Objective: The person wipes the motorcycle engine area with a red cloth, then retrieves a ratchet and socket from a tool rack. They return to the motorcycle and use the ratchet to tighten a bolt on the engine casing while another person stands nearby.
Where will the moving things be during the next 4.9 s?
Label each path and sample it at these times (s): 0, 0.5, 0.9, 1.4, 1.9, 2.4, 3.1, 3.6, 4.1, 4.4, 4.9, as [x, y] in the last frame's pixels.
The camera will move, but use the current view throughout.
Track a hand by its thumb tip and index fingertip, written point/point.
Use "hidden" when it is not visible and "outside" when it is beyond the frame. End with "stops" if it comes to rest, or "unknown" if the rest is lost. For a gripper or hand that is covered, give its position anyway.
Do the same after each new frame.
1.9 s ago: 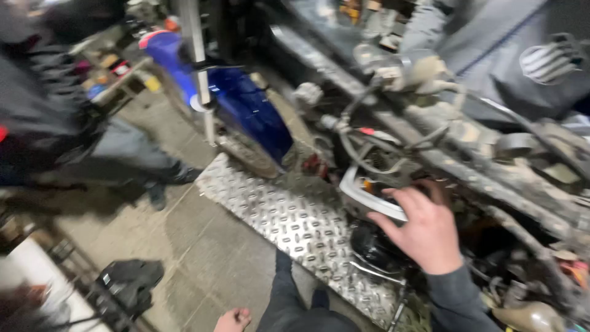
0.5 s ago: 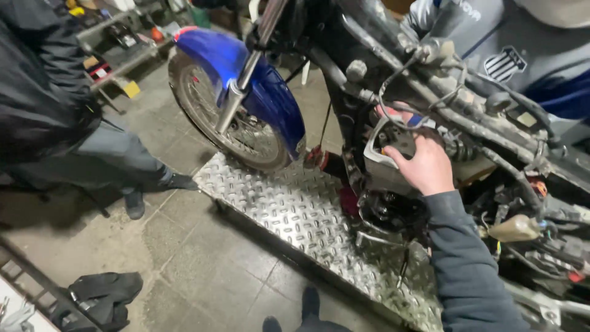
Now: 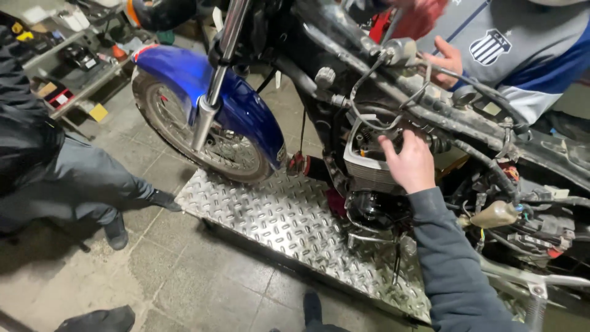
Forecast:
red cloth: [419, 17] [445, 114] [322, 252] [327, 211] [337, 147] [380, 164] [405, 171] [390, 160] [390, 161] [332, 158] [386, 196]
right hand: [382, 140]/[403, 133] [436, 126]/[440, 105] [329, 282]/[336, 275] [329, 248]/[334, 232] [354, 290]/[356, 269] [357, 276]/[359, 258] [359, 275]/[366, 265] [359, 272]/[363, 262] [360, 272]/[362, 261] [362, 272]/[363, 262] [382, 243]/[391, 224]

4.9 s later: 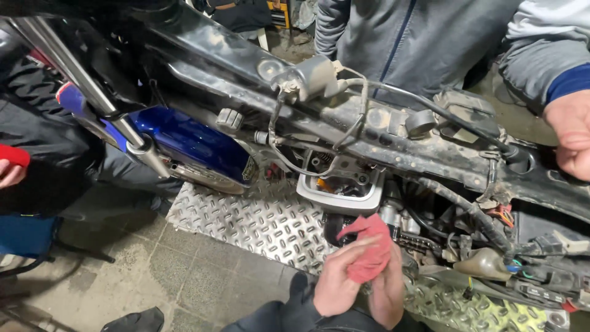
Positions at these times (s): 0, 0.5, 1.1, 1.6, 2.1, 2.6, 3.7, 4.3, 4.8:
red cloth: [368, 246] [375, 272] [343, 266] [329, 260] [337, 258] [340, 239] [341, 254] [351, 246] [338, 260]
left hand: [373, 267]/[380, 251] [364, 296]/[390, 278] [311, 230]/[366, 237] [299, 210]/[362, 204] [316, 226]/[355, 195] [323, 229]/[338, 225] [336, 267]/[334, 252] [344, 258]/[347, 230] [342, 248]/[334, 257]
right hand: [377, 266]/[383, 237] [391, 255]/[381, 257] [343, 257]/[344, 236] [323, 268]/[324, 230] [335, 236]/[325, 203] [344, 248]/[333, 220] [353, 261]/[348, 246] [348, 266]/[357, 255] [349, 274]/[361, 264]

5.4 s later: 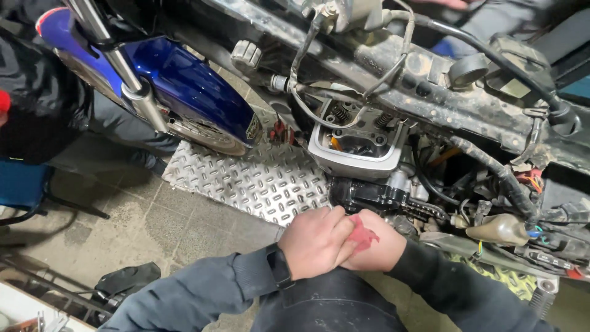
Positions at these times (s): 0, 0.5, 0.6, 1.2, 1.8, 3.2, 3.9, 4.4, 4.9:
red cloth: [360, 234] [368, 230] [363, 232] [335, 206] [332, 219] [320, 214] [333, 261] [392, 196] [368, 225]
left hand: [357, 245]/[354, 223] [367, 238]/[378, 222] [365, 234]/[371, 228] [328, 201]/[342, 196] [335, 211]/[336, 211] [309, 199]/[322, 198] [364, 304]/[348, 278] [381, 283]/[375, 232] [379, 273]/[372, 199]
right hand: [333, 259]/[339, 252] [327, 273]/[322, 257] [330, 285]/[314, 264] [332, 279]/[305, 255] [348, 273]/[314, 246] [330, 268]/[321, 239] [341, 257]/[335, 244] [365, 200]/[357, 199] [364, 214]/[360, 204]

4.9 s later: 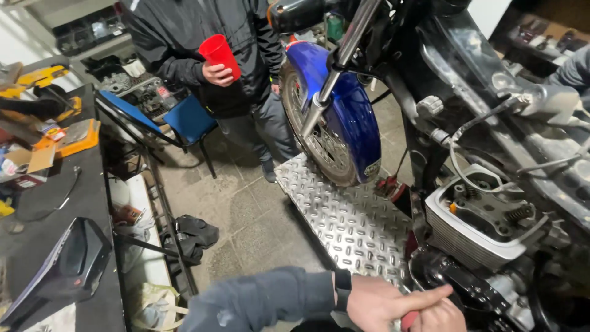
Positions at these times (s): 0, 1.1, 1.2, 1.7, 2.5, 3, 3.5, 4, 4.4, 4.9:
red cloth: [410, 321] [417, 294] [432, 303] [417, 305] [399, 284] [447, 317] [408, 288] [423, 293] [409, 281] [398, 277]
left hand: outside/[444, 278] [378, 226]/[441, 257] [373, 218]/[442, 257] [375, 215]/[443, 252] [430, 265]/[452, 250] [412, 303]/[442, 240] [406, 281]/[430, 271] [438, 318]/[448, 281] [427, 257]/[436, 276] [413, 241]/[406, 274]
right hand: [415, 308]/[416, 298] [431, 283]/[415, 278] [443, 292]/[428, 284] [424, 310]/[423, 295] [394, 271]/[394, 267] [449, 305]/[441, 307] [422, 290]/[407, 270] [396, 303]/[401, 277] [394, 272]/[399, 263] [387, 276]/[399, 264]

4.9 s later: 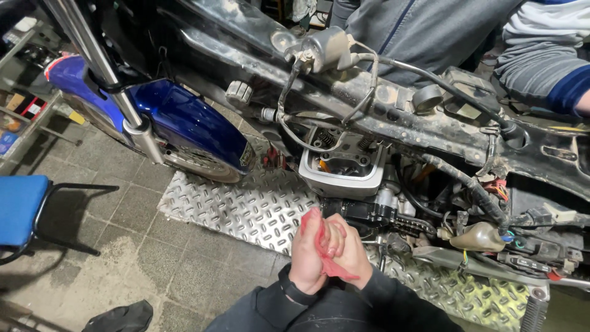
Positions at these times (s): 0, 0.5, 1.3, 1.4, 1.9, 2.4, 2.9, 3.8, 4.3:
red cloth: [324, 245] [332, 237] [331, 166] [330, 171] [337, 167] [355, 150] [339, 154] [328, 155] [345, 146]
left hand: [313, 211]/[327, 241] [328, 223]/[339, 216] [333, 132]/[336, 121] [327, 136]/[330, 124] [342, 129]/[346, 127] [361, 147]/[362, 138] [335, 147]/[340, 134] [310, 143]/[308, 131] [342, 147]/[347, 140]
right hand: [318, 247]/[320, 228] [345, 243]/[339, 234] [352, 259]/[351, 253] [352, 259]/[350, 253] [349, 262]/[349, 251] [349, 261]/[349, 251] [347, 262]/[347, 252] [347, 259]/[348, 250] [345, 258]/[347, 250]

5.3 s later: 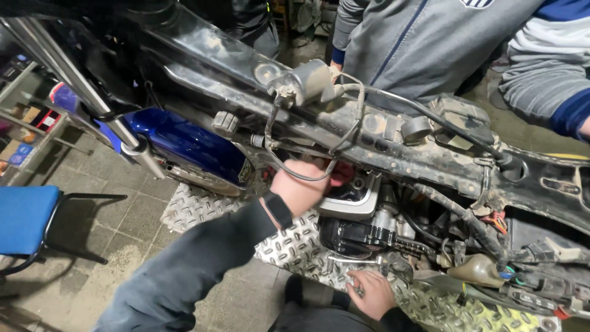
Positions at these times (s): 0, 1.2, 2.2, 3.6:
red cloth: [339, 174] [300, 178] [296, 177] [264, 229]
left hand: [321, 181]/[315, 184] [299, 192]/[299, 175] [308, 203]/[306, 184] [261, 234]/[263, 224]

